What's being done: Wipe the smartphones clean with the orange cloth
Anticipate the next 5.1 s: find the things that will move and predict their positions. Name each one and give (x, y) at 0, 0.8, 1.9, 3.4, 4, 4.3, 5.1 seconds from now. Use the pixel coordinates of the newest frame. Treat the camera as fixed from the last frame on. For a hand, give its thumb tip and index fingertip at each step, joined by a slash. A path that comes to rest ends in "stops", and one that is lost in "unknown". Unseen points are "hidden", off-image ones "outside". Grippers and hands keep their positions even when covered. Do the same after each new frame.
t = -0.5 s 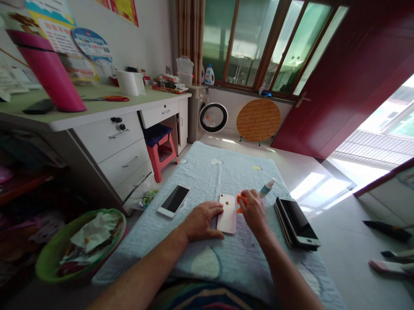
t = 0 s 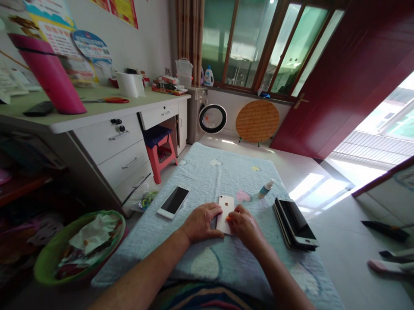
orange cloth: (229, 219) (225, 198) (234, 209) (225, 199) (227, 229) (241, 228) (252, 216)
left hand: (226, 242)/(225, 214) (226, 242)/(224, 216) (225, 241)/(225, 213) (226, 238)/(224, 220) (227, 236)/(222, 222) (226, 239)/(224, 218) (231, 231)/(227, 207)
right hand: (232, 217)/(229, 225) (227, 197)/(225, 201) (235, 210)/(232, 209) (228, 198)/(223, 201) (228, 232)/(222, 238) (243, 229)/(236, 228) (254, 219)/(248, 215)

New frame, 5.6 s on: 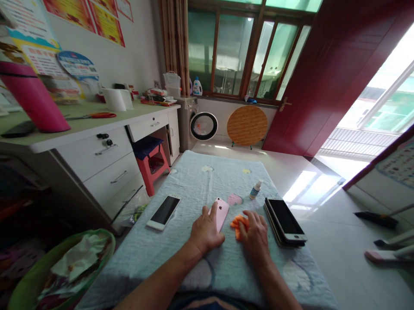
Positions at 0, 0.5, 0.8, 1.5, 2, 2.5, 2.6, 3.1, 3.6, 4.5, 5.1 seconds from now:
rose-gold iPhone: (220, 214) (226, 213) (224, 213) (220, 216) (221, 221) (236, 220) (245, 218) (284, 210) (282, 212) (285, 215) (285, 215)
orange cloth: (239, 225) (245, 225) (249, 226) (249, 226) (249, 226) (249, 226) (249, 226) (249, 226) (249, 226) (240, 219) (240, 215)
left hand: (217, 235)/(217, 203) (233, 238)/(221, 201) (232, 240)/(225, 204) (234, 234)/(230, 210) (220, 249)/(229, 212) (206, 223)/(213, 215) (207, 223)/(214, 220) (203, 219)/(208, 216) (204, 220)/(208, 217) (203, 221)/(209, 217) (177, 213)/(172, 198)
right hand: (242, 221)/(241, 214) (236, 220)/(232, 210) (228, 223)/(224, 211) (224, 222)/(222, 212) (221, 226)/(220, 213) (233, 229)/(239, 209) (242, 226)/(251, 206) (279, 211)/(290, 203) (276, 211)/(286, 207) (244, 216)/(240, 215) (243, 217)/(240, 214)

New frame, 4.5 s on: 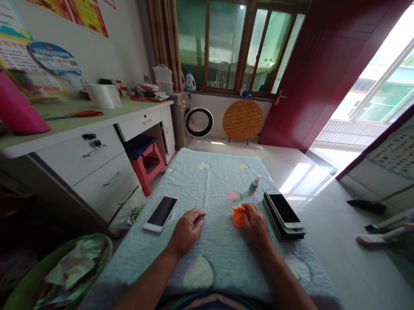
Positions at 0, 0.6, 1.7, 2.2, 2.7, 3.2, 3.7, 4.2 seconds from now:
white smartphone: (161, 214) (162, 212) (188, 212) (207, 216) (211, 219) (217, 220) stops
orange cloth: (239, 216) (239, 212) (235, 216) (237, 216) (238, 217) (235, 216) (222, 209) (220, 211)
left hand: (202, 220)/(208, 216) (175, 214)/(169, 199) (191, 222)/(189, 197) (211, 234)/(208, 203) (208, 238)/(209, 204) (215, 242)/(213, 207) (218, 245)/(213, 207) (219, 246)/(217, 198)
right hand: (243, 212)/(239, 211) (242, 214)/(239, 211) (237, 219)/(236, 220) (237, 217)/(237, 219) (237, 217)/(236, 208) (233, 216)/(233, 212) (223, 214)/(218, 212) (223, 217)/(217, 217)

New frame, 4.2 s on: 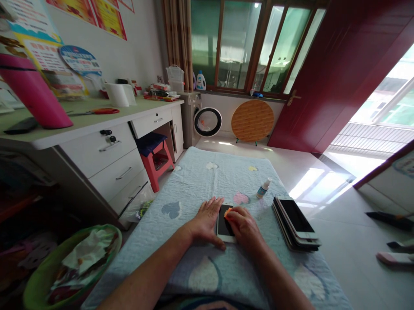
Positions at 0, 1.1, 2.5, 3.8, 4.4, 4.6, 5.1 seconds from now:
orange cloth: (228, 213) (226, 206) (226, 206) (230, 209) (233, 237) (232, 217) (233, 217)
left hand: (226, 250)/(225, 199) (225, 250)/(221, 199) (225, 248)/(226, 223) (224, 248)/(226, 220) stops
right hand: (231, 219)/(224, 219) (228, 206)/(223, 207) (230, 208)/(225, 210) (234, 211)/(227, 214) (234, 238)/(231, 246) (235, 217)/(231, 223) (236, 217)/(232, 222)

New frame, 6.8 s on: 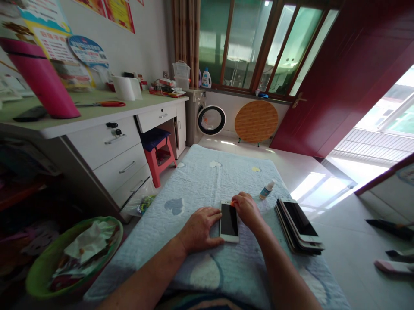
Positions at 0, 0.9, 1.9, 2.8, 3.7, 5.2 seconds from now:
orange cloth: (234, 203) (223, 231) (223, 230) (223, 229) (220, 230) (238, 236)
left hand: (226, 244)/(229, 217) (226, 244)/(226, 208) (224, 245)/(226, 217) stops
right hand: (235, 201)/(231, 204) (226, 232)/(223, 239) (227, 235)/(225, 242) (225, 236)/(223, 244) (223, 235)/(220, 242) (244, 243)/(237, 247)

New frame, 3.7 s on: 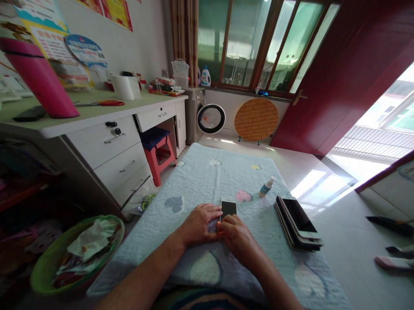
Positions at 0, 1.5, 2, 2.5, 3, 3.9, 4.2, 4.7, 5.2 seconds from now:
orange cloth: (220, 226) (238, 232) (236, 215) (236, 201) (240, 232) (234, 202) (224, 201) (232, 202) (223, 201)
right hand: (222, 232)/(219, 238) (243, 239)/(237, 243) (240, 216)/(235, 218) (239, 202)/(234, 203) (244, 235)/(238, 237) (235, 201)/(231, 204) (226, 200)/(221, 203) (235, 201)/(230, 204) (226, 203)/(221, 206)

